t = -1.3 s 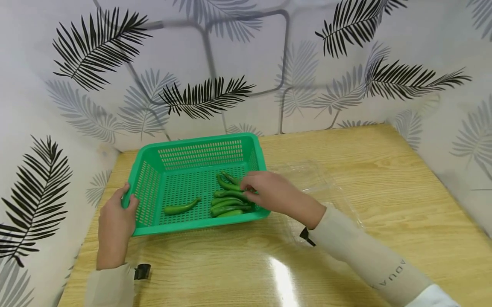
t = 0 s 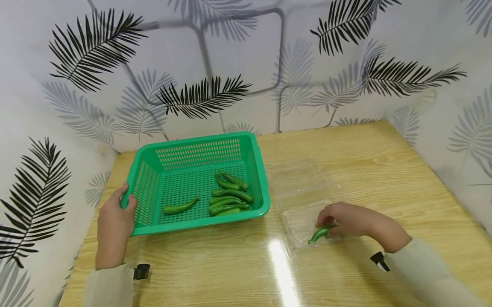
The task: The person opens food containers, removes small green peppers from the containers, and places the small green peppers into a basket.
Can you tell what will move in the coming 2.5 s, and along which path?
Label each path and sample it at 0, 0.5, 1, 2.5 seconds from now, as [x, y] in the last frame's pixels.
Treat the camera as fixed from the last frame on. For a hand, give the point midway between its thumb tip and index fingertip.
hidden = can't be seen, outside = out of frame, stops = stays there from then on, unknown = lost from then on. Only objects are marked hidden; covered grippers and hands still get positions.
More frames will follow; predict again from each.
small green pepper: [320, 234] [315, 228] [312, 201] [224, 198]
right hand: [317, 225] [314, 224] [311, 200] [230, 196]

